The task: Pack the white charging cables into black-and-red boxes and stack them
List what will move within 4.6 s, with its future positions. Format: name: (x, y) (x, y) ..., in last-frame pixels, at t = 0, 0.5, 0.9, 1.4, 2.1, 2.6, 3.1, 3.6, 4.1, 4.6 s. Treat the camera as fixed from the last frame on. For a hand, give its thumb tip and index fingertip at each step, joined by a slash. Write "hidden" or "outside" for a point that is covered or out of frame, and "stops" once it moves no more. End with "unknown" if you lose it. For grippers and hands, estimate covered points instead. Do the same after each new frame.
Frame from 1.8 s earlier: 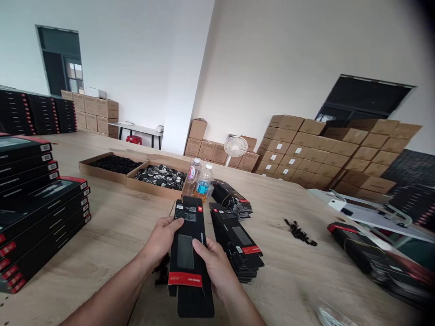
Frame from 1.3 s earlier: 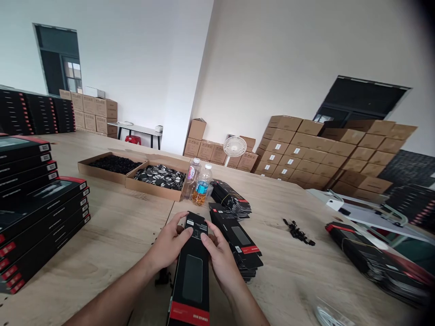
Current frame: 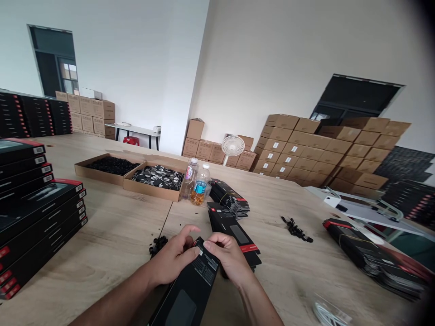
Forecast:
black-and-red cable box: (189, 289) (188, 288) (186, 282) (230, 300) (235, 290) (236, 270) (222, 279) outside hidden outside
white cable in clear tray: (331, 314) (331, 314) (331, 314) (331, 314) (360, 323) (246, 279) (222, 287) hidden hidden hidden
left hand: (198, 248)/(201, 233) (198, 240)/(199, 240) (192, 230)/(191, 235) (196, 252)/(195, 252) (193, 283)/(216, 261) (203, 273)/(214, 248) (210, 256)/(212, 228) (212, 272)/(217, 277) (230, 281)/(245, 291) (218, 282)/(232, 284)
right hand: (203, 241)/(208, 250) (205, 238)/(199, 246) (207, 252)/(195, 233) (251, 249)/(245, 242) outside/(356, 313) (272, 317)/(259, 254) (242, 270)/(253, 245) (261, 290)/(261, 285) (250, 292)/(245, 287) (269, 317)/(250, 293)

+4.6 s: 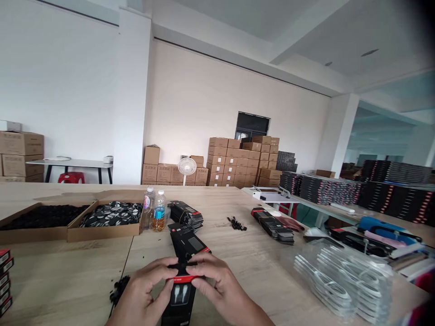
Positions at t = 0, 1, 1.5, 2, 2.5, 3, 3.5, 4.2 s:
black-and-red cable box: (179, 295) outside outside outside outside outside stops
black-and-red cable box: (190, 244) (188, 242) (190, 243) (184, 239) (184, 239) (163, 243) (130, 218) (144, 223)
left hand: (169, 276)/(179, 274) outside (14, 266)/(28, 240) unknown
right hand: (195, 277)/(185, 270) (191, 255)/(190, 246) (202, 247)/(199, 240) (196, 249)/(194, 242) (196, 248)/(194, 241) (171, 248)/(165, 238) (137, 272)/(126, 268) (158, 273)/(154, 282)

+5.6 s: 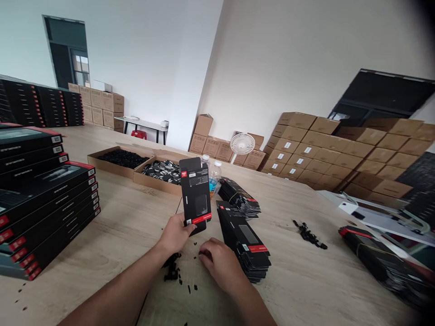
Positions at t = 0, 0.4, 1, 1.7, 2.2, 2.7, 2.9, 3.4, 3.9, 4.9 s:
black-and-red cable box: (196, 193) (197, 195) (205, 203) (199, 208) (192, 229) (197, 265) (201, 259) (218, 259) (196, 264) (200, 276)
left hand: (196, 225)/(202, 218) (197, 227)/(204, 221) (205, 236)/(209, 241) (213, 235)/(213, 231) (198, 217)/(206, 216) (215, 239)/(219, 257) (211, 233)/(220, 251) (217, 235)/(217, 254) (202, 220)/(198, 222) (208, 228)/(208, 222)
right hand: (204, 254)/(199, 255) (205, 243)/(200, 246) (213, 235)/(208, 238) (216, 229)/(225, 217) (209, 235)/(205, 237) unknown

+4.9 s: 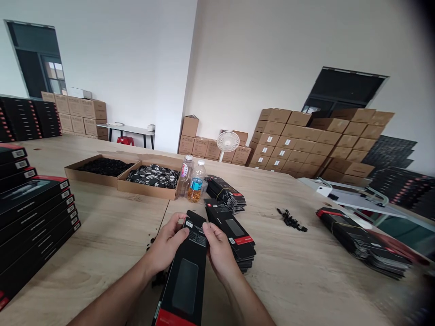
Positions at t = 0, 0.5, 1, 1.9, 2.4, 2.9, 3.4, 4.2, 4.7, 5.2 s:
black-and-red cable box: (186, 274) (181, 279) (186, 285) (220, 285) (215, 315) (220, 322) (225, 315) (229, 308) (230, 305) (225, 288)
left hand: (190, 225)/(191, 220) (193, 236)/(197, 234) (194, 243)/(197, 219) (201, 241)/(194, 236) (180, 294)/(216, 279) (185, 306)/(217, 285) (192, 293)/(218, 278) (205, 306)/(223, 281) (197, 299)/(222, 274) unknown
right hand: (204, 222)/(198, 228) (206, 227)/(206, 229) (204, 231)/(206, 238) (238, 234)/(231, 227) outside unknown

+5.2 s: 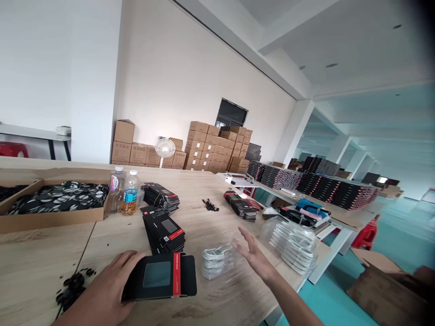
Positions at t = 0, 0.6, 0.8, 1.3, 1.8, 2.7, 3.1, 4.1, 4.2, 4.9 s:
black-and-red cable box: (158, 278) (154, 265) (155, 260) (158, 251) (157, 242) (131, 278) (129, 286) (131, 271) (120, 269) outside
black-and-red cable box: (164, 225) (164, 225) (164, 225) (164, 225) (164, 225) (164, 225) (164, 225) (164, 225) (164, 225) (138, 217)
white cable in clear tray: (219, 253) (220, 240) (216, 237) (175, 247) (151, 247) (130, 279) (129, 282) (130, 270) (119, 269) hidden
right hand: (234, 243)/(237, 229) (236, 257)/(226, 235) (228, 253)/(220, 225) (194, 263)/(179, 226) (171, 248)/(173, 223) (153, 258)/(145, 256) (143, 266)/(137, 261) (142, 252)/(137, 247) (137, 247)/(132, 240) unknown

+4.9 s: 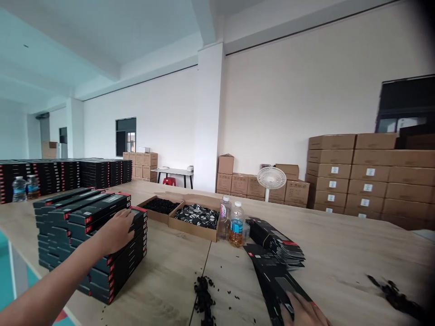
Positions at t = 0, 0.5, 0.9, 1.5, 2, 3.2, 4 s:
black-and-red cable box: (231, 242) (223, 237) (210, 228) (211, 230) (215, 231) (213, 271) (220, 284)
left hand: (134, 228)/(141, 218) (236, 262)/(241, 260) (219, 261)/(218, 255) (218, 264)/(220, 257) (222, 263)/(224, 262) (212, 245)/(227, 256) (223, 258)/(245, 299)

